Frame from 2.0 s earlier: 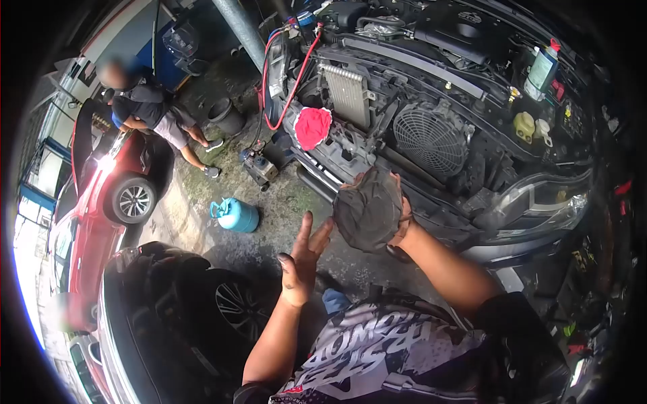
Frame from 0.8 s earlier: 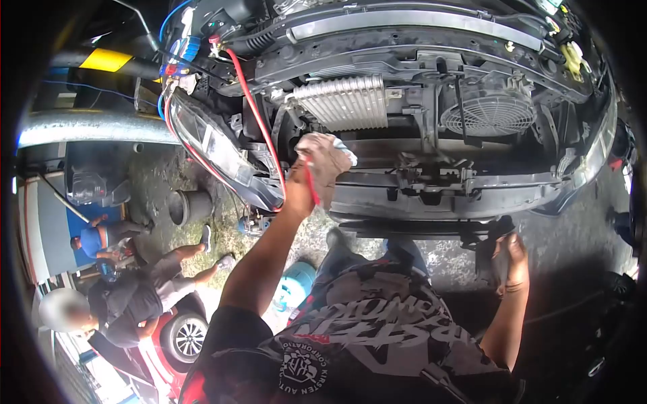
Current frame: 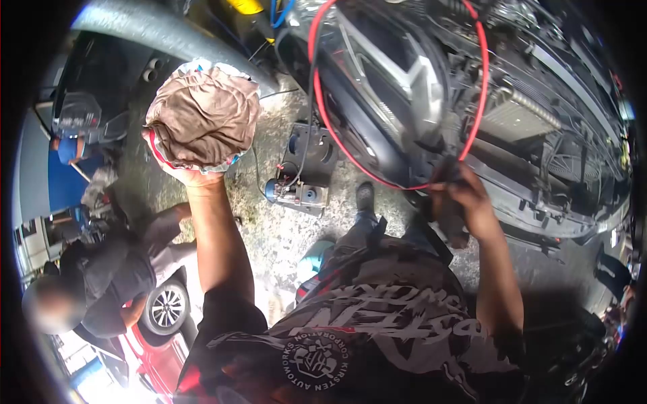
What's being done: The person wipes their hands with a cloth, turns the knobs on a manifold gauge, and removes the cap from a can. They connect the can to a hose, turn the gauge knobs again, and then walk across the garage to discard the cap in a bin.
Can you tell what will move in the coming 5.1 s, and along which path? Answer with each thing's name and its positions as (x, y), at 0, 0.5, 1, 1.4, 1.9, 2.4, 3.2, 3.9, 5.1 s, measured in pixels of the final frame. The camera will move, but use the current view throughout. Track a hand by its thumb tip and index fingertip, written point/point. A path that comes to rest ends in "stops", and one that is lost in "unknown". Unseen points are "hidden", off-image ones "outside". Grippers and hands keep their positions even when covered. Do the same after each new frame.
dark grey rag: (450, 205) (329, 186) hidden hidden hidden hidden hidden hidden hidden
round red and beige cloth: (202, 116) (211, 197) (328, 116) (401, 134) (445, 158) (435, 170) (450, 119) (522, 100) (471, 202)
left hand: (145, 132)/(169, 93) (181, 209)/(199, 186) (256, 129)/(306, 111) (364, 61)/(429, 59) (430, 58)/(488, 32) (492, 113)/(514, 56) (482, 82)/(499, 90) (479, 54)/outside outside
right hand: (448, 189)/(439, 179) (323, 171)/(336, 172) (276, 144)/(282, 123) (404, 104)/(388, 103) (494, 97)/(457, 84) (475, 109)/(455, 95) (436, 78)/(440, 68) (575, 62)/(539, 35) (490, 171)/(484, 170)

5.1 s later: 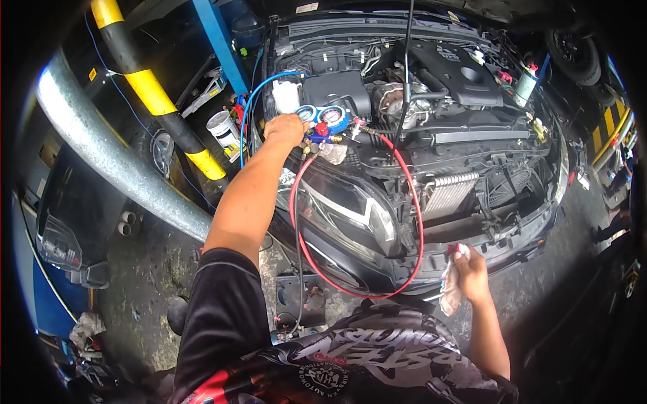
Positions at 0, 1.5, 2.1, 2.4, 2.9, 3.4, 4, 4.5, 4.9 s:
round red and beige cloth: (452, 280) (470, 314) (540, 244) (523, 164) (495, 150) stops
metal oil can with white spout: (525, 86) (525, 86) (525, 86) (525, 86) (525, 86) (527, 76) (534, 94) (518, 133) (516, 132)
red can cap: (533, 68) (533, 68) (533, 68) (533, 68) (533, 68) (534, 67) (550, 67) (539, 117) (537, 112)
blue manifold gauge: (321, 122) (320, 123) (315, 125) (316, 123) (308, 126) (299, 132) (312, 127) (314, 124) (320, 121)
left hand: (310, 123)/(290, 127) (302, 131)/(298, 124) (299, 125)/(284, 129) (305, 119)/(286, 128) (286, 131)/(281, 134) (283, 138)/(273, 137) (293, 131)/(283, 125) (297, 126)/(276, 125) (302, 119)/(289, 132)
right hand: (455, 254)/(451, 255) (485, 289)/(483, 290) (561, 209)/(554, 208) (531, 137)/(531, 132) (517, 103)/(528, 95) (516, 79)/(539, 84) (535, 92)/(539, 85) (509, 138)/(527, 127) (506, 131)/(522, 128)

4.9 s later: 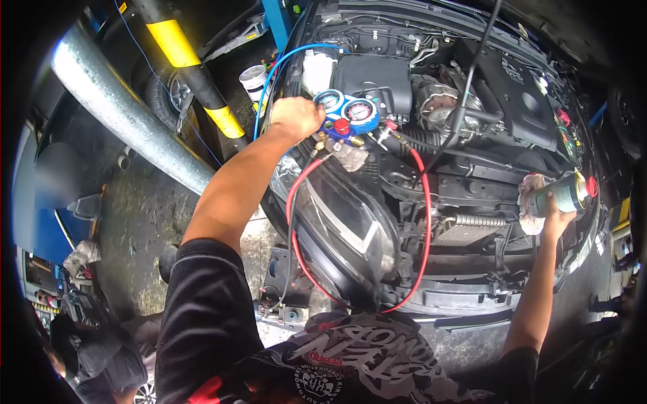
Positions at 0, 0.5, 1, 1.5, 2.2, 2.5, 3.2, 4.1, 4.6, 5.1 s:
metal oil can with white spout: (561, 195) (561, 194) (524, 251) (472, 301) (461, 276) (472, 282) (454, 274) (485, 290) (484, 292) (471, 250)
red can cap: (591, 187) (591, 184) (540, 224) (482, 291) (470, 250) (476, 248) (439, 247) (370, 168) stops
left hand: (323, 107)/(305, 119) (322, 110)/(306, 117) (455, 242)/(474, 182) (466, 294)/(470, 274) (459, 259)/(461, 233) (464, 266)/(474, 241) (438, 263)/(461, 239) (326, 136)/(314, 133) (312, 130)/(299, 129) (311, 130)/(293, 128)
right hand: (552, 191)/(569, 193) (552, 191)/(568, 192) (505, 293)/(526, 224) (459, 326)/(479, 273) (445, 301)/(473, 250) (459, 316)/(472, 251) (442, 304)/(466, 248) (466, 314)/(500, 269) (463, 317)/(497, 271) (434, 292)/(476, 226)

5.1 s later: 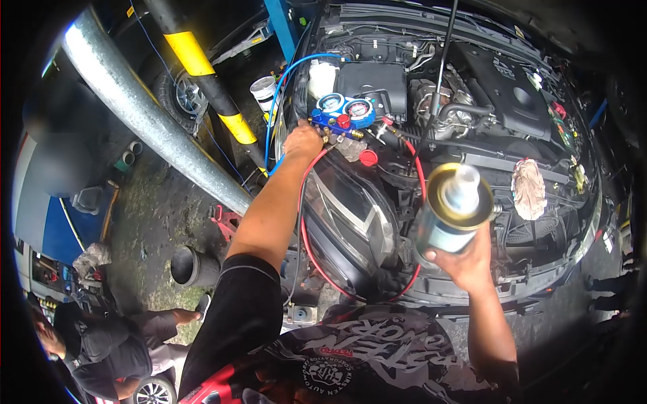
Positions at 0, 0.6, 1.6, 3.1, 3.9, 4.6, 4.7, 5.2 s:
metal oil can with white spout: (454, 210) (338, 118) (339, 120) (339, 120) (383, 203) (406, 249) (405, 248) (404, 243)
blue hose with brass fitting: (271, 109) (271, 109) (271, 109) (271, 109) (260, 147) (264, 159) (263, 163) (263, 173)
left hand: (317, 128)/(301, 127) (314, 129)/(306, 134) (315, 129)/(306, 132) (309, 133)/(304, 140) (321, 235)/(315, 222) (349, 257)/(340, 241) (349, 259)/(340, 244) (351, 263)/(342, 246)
right hand: (424, 253)/(459, 193) (328, 127)/(340, 94) (331, 132)/(343, 97) (329, 128)/(342, 96) (401, 237)/(385, 168) (428, 277)/(414, 214) (428, 277)/(413, 214) (438, 268)/(406, 208)

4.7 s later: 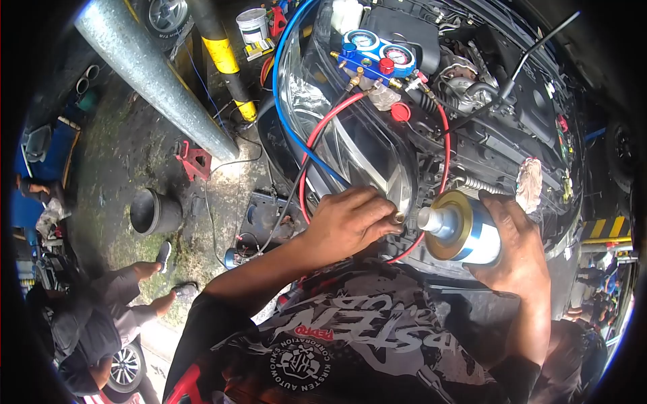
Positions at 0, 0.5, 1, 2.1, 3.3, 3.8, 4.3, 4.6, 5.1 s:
metal oil can with white spout: (463, 230) (466, 225) (471, 223) (475, 221) (473, 221) (478, 222) (479, 218) (482, 217) (484, 217)
blue hose with brass fitting: (276, 91) (262, 108) (260, 112) (258, 121) (253, 130) stops
left hand: (396, 233)/(389, 214) (403, 239)/(395, 217) (405, 238)/(399, 217) (408, 235)/(400, 216) (408, 239)/(407, 211) (409, 241)/(409, 212) (409, 235)/(403, 216) (411, 237)/(407, 214) (412, 238)/(408, 213)
right hand: (477, 262)/(485, 198) (488, 256)/(488, 193) (496, 251)/(494, 191) (505, 251)/(493, 190) (504, 249)/(492, 190) (509, 248)/(496, 190) (512, 245)/(499, 185) (516, 244)/(502, 183) (517, 244)/(505, 182)

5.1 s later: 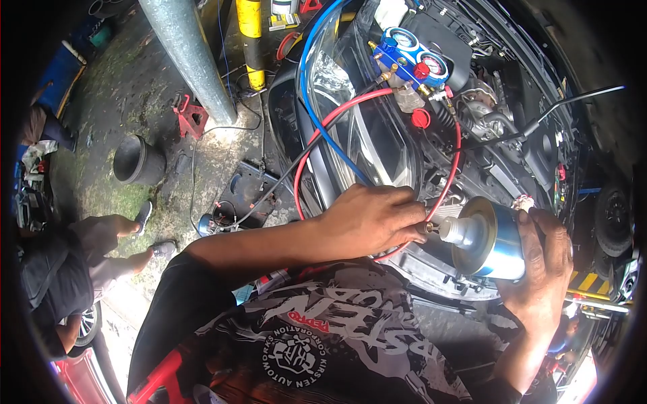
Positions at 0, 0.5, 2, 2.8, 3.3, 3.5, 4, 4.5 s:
right hand: (509, 271)/(520, 213) (513, 273)/(524, 214) (518, 278)/(528, 217) (519, 277)/(529, 219) (519, 279)/(529, 218) (520, 276)/(531, 218) stops

